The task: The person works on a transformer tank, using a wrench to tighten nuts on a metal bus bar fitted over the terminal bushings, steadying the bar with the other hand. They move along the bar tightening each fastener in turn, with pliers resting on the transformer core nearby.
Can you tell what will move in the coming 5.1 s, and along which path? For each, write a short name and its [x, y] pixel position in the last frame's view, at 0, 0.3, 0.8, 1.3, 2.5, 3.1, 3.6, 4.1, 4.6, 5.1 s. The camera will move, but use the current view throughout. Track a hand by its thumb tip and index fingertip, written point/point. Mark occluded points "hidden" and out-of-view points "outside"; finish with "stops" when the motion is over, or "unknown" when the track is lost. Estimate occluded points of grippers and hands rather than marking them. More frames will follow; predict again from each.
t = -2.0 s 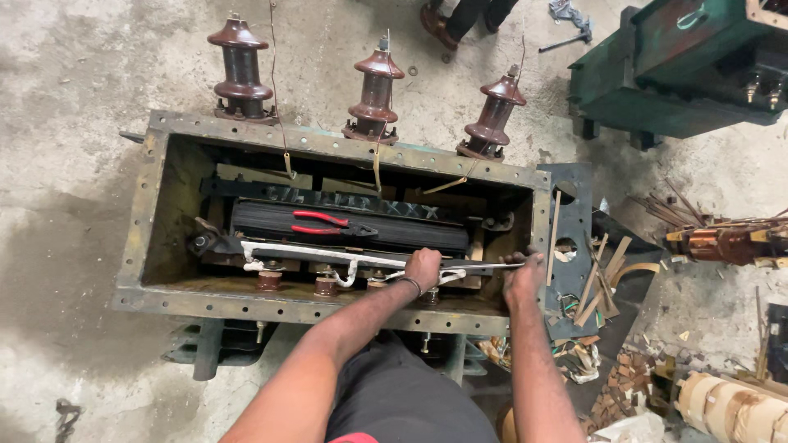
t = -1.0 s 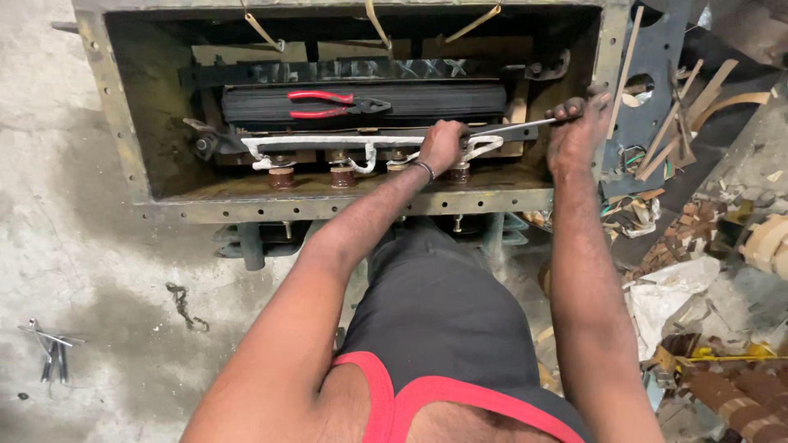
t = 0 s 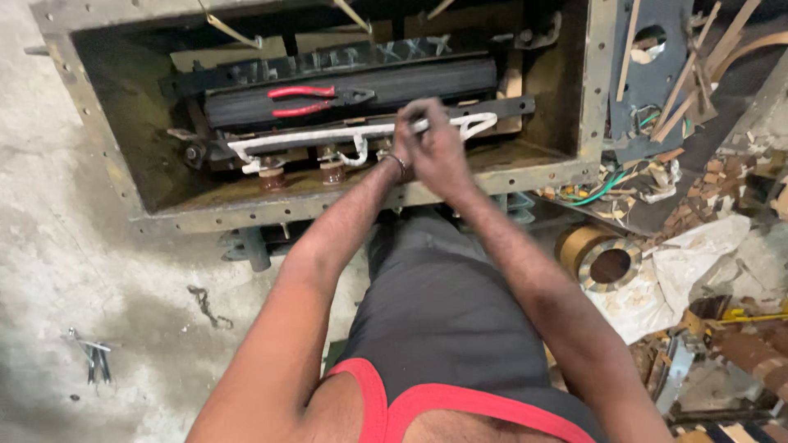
long steel ring wrench: [421, 124] [501, 99] [508, 92] [434, 126] [505, 107] [484, 115] [511, 106] [502, 109] [466, 125] [503, 112]
left hand: [450, 117]/[454, 108] [451, 118]/[456, 106] [445, 124]/[453, 112] [447, 128]/[460, 119] [444, 134]/[454, 120] [449, 131]/[447, 121] [446, 130]/[455, 118] [442, 133]/[453, 124] [451, 129]/[456, 117] [442, 135]/[450, 126]
right hand: [400, 126]/[407, 119] [559, 57]/[555, 50] [565, 40]/[555, 35] [415, 120]/[427, 115] [577, 59]/[558, 73] [512, 83]/[500, 89] [591, 62]/[566, 75] [566, 63]/[546, 79] [465, 106]/[461, 117] [579, 64]/[555, 81]

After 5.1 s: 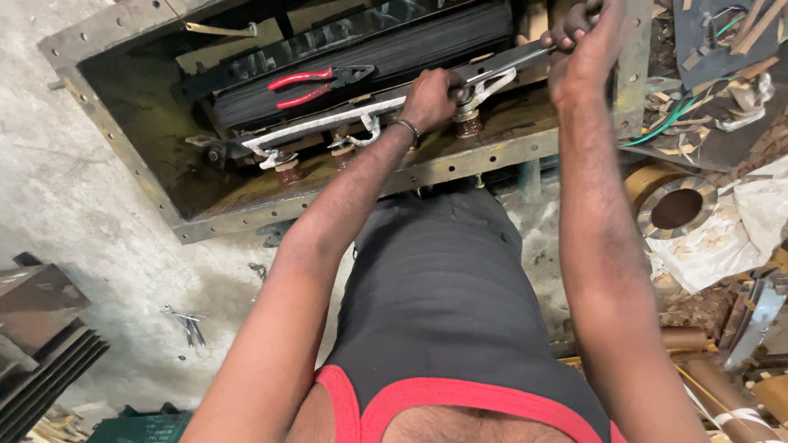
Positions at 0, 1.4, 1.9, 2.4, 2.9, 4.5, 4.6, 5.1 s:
long steel ring wrench: [523, 59] [520, 63] [425, 109] [518, 68] [528, 61] [529, 73] [498, 91] [502, 74]
left hand: [457, 94]/[466, 83] [457, 111]/[464, 83] [471, 100]/[474, 85] [456, 93]/[464, 81] [450, 105]/[462, 91] [461, 101]/[467, 92] [462, 103]/[463, 90] [453, 88]/[458, 74]
right hand: outside/[586, 9] outside/[574, 21] [341, 127]/[364, 121] [607, 1]/[580, 34] outside/[597, 7] [620, 32]/[598, 16] [500, 62]/[495, 59] [527, 42]/[517, 60]

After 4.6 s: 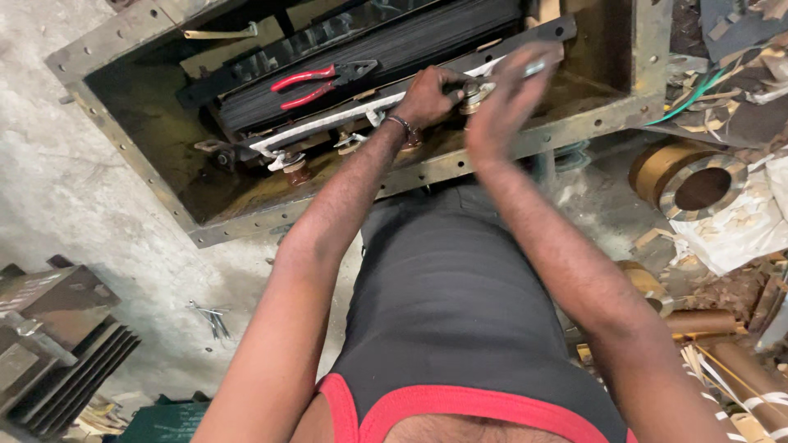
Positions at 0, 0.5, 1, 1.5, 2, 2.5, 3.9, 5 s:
long steel ring wrench: [505, 79] [509, 61] [431, 97] [539, 42] [491, 59] [425, 103] [426, 100] [503, 55]
left hand: [469, 91]/[470, 77] [459, 76]/[464, 61] [465, 92]/[472, 67] [473, 85]/[485, 62] [473, 76]/[471, 63] [462, 87]/[469, 63] [472, 87]/[464, 57] [463, 85]/[470, 71]
right hand: [506, 49]/[501, 45] [535, 26]/[524, 44] [405, 86]/[416, 90] outside [503, 18]/[506, 36] [387, 106]/[397, 101] [375, 102]/[388, 100] [530, 7]/[526, 30]

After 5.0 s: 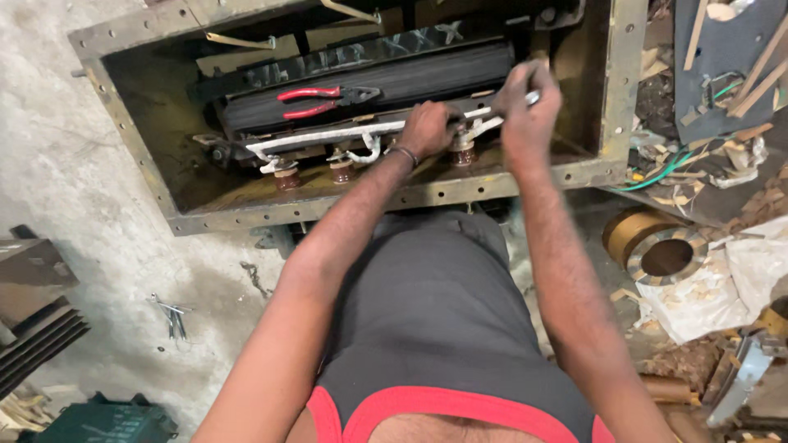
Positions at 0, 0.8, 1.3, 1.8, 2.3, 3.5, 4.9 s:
long steel ring wrench: [492, 108] [521, 106] [495, 98] [428, 126] [431, 135] [481, 125] [491, 127]
left hand: [456, 128]/[465, 117] [456, 128]/[466, 116] [457, 124]/[459, 118] [452, 116]/[456, 90] [454, 136]/[457, 114] [460, 130]/[467, 116] [457, 136]/[465, 118]
right hand: [519, 72]/[515, 90] [579, 49]/[559, 71] [517, 57]/[518, 72] [387, 120]/[399, 122] [392, 118]/[405, 119] [457, 76]/[454, 96] [508, 87]/[501, 108]

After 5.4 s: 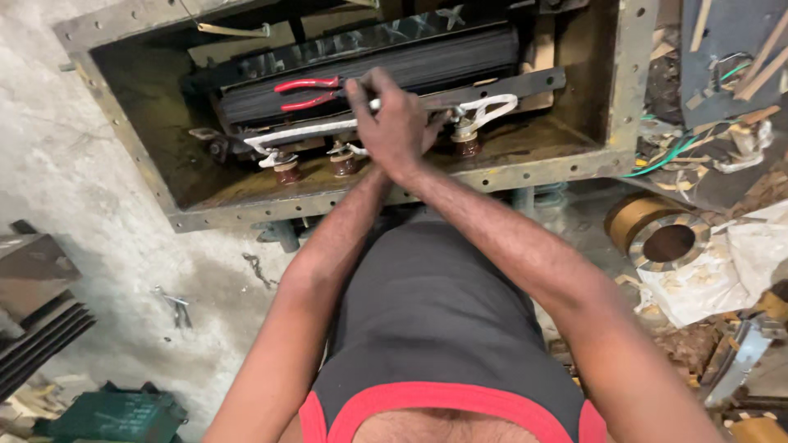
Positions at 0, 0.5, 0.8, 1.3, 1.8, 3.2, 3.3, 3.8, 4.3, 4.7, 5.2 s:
long steel ring wrench: [412, 111] [517, 101] [531, 88] [530, 88] [540, 80] [537, 113] [535, 101] [521, 80] [521, 84] [554, 74] [547, 95]
left hand: [449, 119]/[427, 106] [455, 114]/[459, 102] [458, 110]/[464, 97] [447, 130]/[457, 103] [452, 139]/[461, 113] [468, 134]/[468, 113] [471, 129]/[468, 112] [469, 119]/[468, 98] [478, 116]/[481, 94] [490, 127]/[486, 92] [490, 115]/[485, 97]
right hand: [350, 94]/[365, 103] [599, 55]/[567, 74] [630, 30]/[591, 51] [631, 19]/[591, 37] [651, 27]/[601, 41] [648, 103]/[593, 105] [636, 85]/[585, 92] [616, 21]/[571, 51] [616, 20]/[566, 58] outside/[618, 21] [663, 48]/[611, 72]

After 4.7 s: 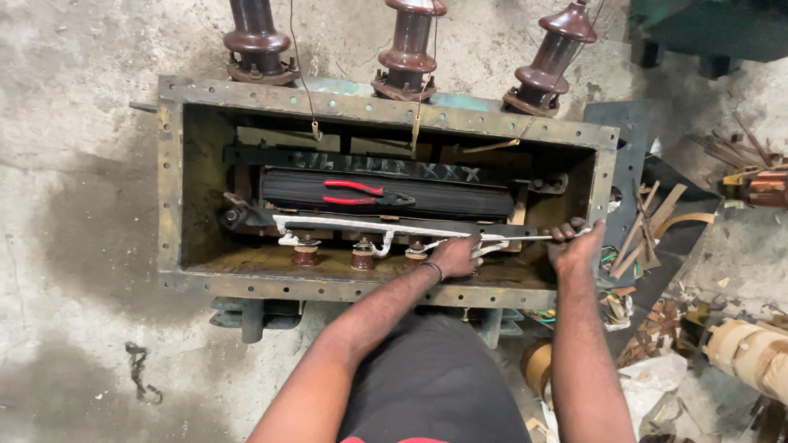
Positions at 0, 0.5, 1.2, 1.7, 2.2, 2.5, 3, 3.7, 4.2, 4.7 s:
long steel ring wrench: [534, 237] [529, 250] [528, 255] [512, 261] [451, 249] [462, 246] [537, 264] [527, 255] [524, 270] [534, 262]
left hand: [484, 263]/[481, 236] [487, 254]/[480, 240] [472, 255]/[480, 248] [472, 263]/[476, 253] [457, 255]/[467, 240] [466, 236]/[467, 220] [460, 241]/[466, 224] [451, 268]/[468, 247] [451, 275]/[466, 249] [457, 274]/[469, 251]
right hand: [610, 210]/[580, 217] [607, 240]/[574, 246] [608, 244]/[568, 256] [567, 254]/[542, 271] [414, 234]/[419, 245] [449, 248]/[463, 241] [518, 257]/[520, 252] [501, 260]/[498, 258] [498, 266]/[498, 266] [595, 248]/[573, 261]

